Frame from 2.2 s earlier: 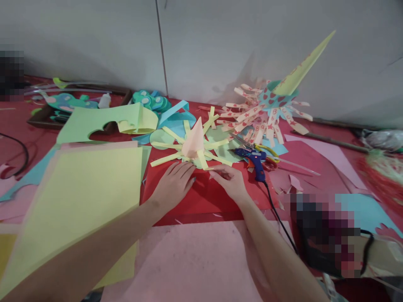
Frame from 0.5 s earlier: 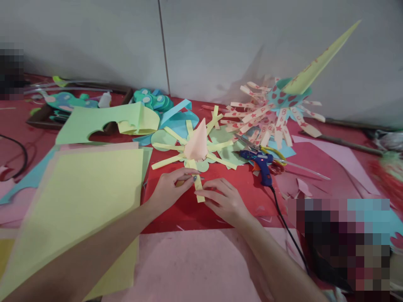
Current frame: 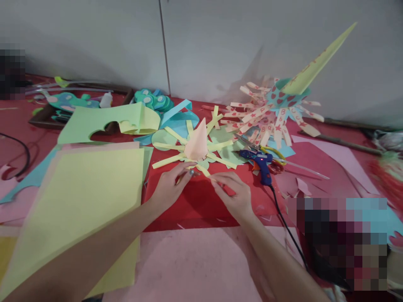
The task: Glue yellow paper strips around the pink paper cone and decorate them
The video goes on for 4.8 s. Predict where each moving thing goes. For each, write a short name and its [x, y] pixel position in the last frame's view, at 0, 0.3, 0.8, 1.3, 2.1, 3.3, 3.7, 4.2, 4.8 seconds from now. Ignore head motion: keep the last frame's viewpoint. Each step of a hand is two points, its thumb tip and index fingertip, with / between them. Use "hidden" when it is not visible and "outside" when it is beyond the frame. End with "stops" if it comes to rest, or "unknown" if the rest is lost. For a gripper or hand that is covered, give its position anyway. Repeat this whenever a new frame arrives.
yellow paper strip: [205, 171] [219, 161] [224, 159] [204, 167] [205, 171] [204, 175] stops
left hand: [191, 172]/[195, 166] [190, 172]/[196, 170] [196, 181]/[201, 174] [195, 180]/[200, 173] [194, 180]/[199, 171] [196, 184]/[204, 176] [196, 185]/[205, 175] [198, 185]/[203, 169] [199, 184]/[202, 168]
right hand: [215, 182]/[208, 180] [231, 170]/[226, 166] [235, 168]/[234, 163] [220, 181]/[211, 176] [216, 185]/[207, 183] [211, 188]/[205, 188] stops

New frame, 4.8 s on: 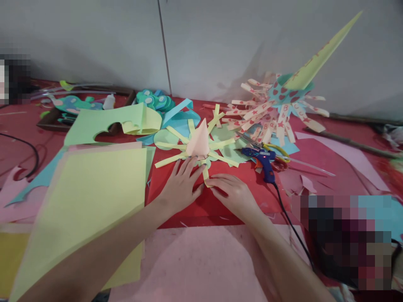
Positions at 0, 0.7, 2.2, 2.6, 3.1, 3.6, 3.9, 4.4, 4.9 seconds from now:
blue hot glue gun: [264, 158] [264, 158] [262, 157] [262, 157] [266, 151] [261, 151] [258, 151] stops
left hand: [202, 183]/[204, 167] [200, 183]/[206, 168] [188, 167]/[190, 180] [184, 165]/[187, 164] [186, 166]/[189, 160] [193, 171]/[199, 163] [191, 169]/[189, 152] [190, 167]/[187, 150] [193, 170]/[191, 151]
right hand: [214, 187]/[206, 186] [214, 187]/[207, 186] [268, 163]/[271, 164] [259, 168]/[265, 165] [260, 163]/[265, 162] [250, 160]/[259, 163] stops

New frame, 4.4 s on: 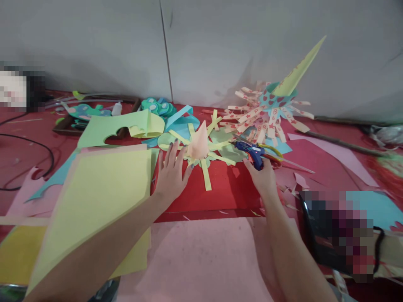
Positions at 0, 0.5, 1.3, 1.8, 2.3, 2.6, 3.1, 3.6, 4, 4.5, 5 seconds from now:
blue hot glue gun: [252, 151] [252, 151] [244, 152] [232, 158] [234, 158] [242, 151] [254, 147] [259, 145] stops
yellow paper strip: [206, 176] [206, 176] [206, 176] [206, 176] [209, 169] [207, 167] [208, 168] [208, 172] [208, 172] [207, 167] hidden
left hand: [191, 165]/[188, 151] [194, 168]/[192, 151] [198, 174]/[200, 159] [199, 175]/[201, 161] [212, 203]/[221, 185] [210, 199]/[215, 184] [208, 190]/[212, 183] [206, 185]/[208, 185] [203, 185]/[209, 184] [198, 178]/[206, 175] [200, 177]/[205, 176]
right hand: [245, 159]/[253, 162] [245, 159]/[253, 162] [238, 160]/[246, 160] [231, 163]/[236, 164] [232, 162]/[240, 164] [242, 157]/[242, 166] [249, 154]/[253, 159] [257, 152]/[258, 160] [253, 153]/[255, 159] [253, 153]/[255, 158] [260, 152]/[257, 160]

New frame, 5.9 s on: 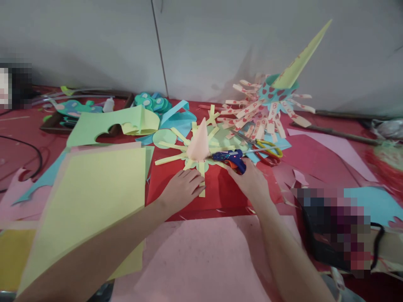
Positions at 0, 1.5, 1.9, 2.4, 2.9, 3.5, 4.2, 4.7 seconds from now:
blue hot glue gun: [232, 158] [244, 148] [236, 153] [231, 156] [243, 148] [235, 154] stops
left hand: [204, 184]/[202, 182] [182, 173]/[196, 167] [199, 179]/[208, 172] [213, 183]/[216, 170] [204, 171]/[209, 165] [200, 171]/[200, 162] [199, 172]/[199, 166] [200, 172]/[199, 166]
right hand: [228, 166]/[238, 162] [236, 159]/[244, 162] [230, 163]/[239, 162] [227, 166]/[235, 164] [238, 158]/[244, 157] [231, 166]/[239, 161] stops

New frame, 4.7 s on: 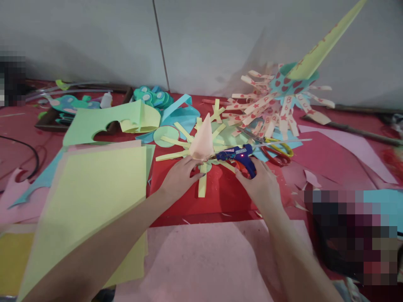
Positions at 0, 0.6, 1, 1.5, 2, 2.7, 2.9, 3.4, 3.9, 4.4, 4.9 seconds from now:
left hand: [203, 173]/[203, 166] [204, 173]/[202, 166] [205, 175]/[200, 173] [204, 176]/[197, 177] [204, 176]/[196, 177] [204, 175]/[197, 176] [203, 174]/[198, 175] [202, 170]/[198, 170] [201, 178]/[204, 169] stops

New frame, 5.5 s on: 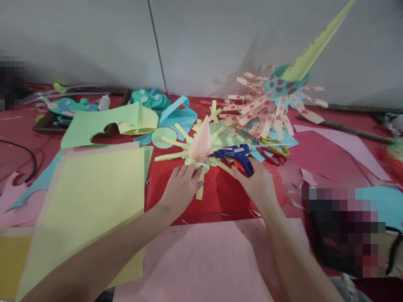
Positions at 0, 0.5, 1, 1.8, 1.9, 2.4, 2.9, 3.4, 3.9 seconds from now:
blue hot glue gun: [238, 154] [238, 154] [238, 155] [237, 155] [237, 154] [249, 146] [254, 145] [253, 144] [247, 147]
left hand: [202, 180]/[201, 167] [202, 181]/[199, 166] [203, 181]/[199, 167] [203, 180]/[199, 168] [204, 180]/[198, 170] [191, 166]/[193, 168] [202, 121]/[209, 118] [210, 112]/[208, 113] [204, 120]/[203, 115]
right hand: [234, 166]/[240, 163] [234, 166]/[240, 163] [234, 166]/[239, 163] [233, 167]/[239, 163] [233, 166]/[238, 164] [241, 161]/[248, 155] [249, 158]/[255, 152] [250, 158]/[253, 152] [244, 160]/[249, 153]

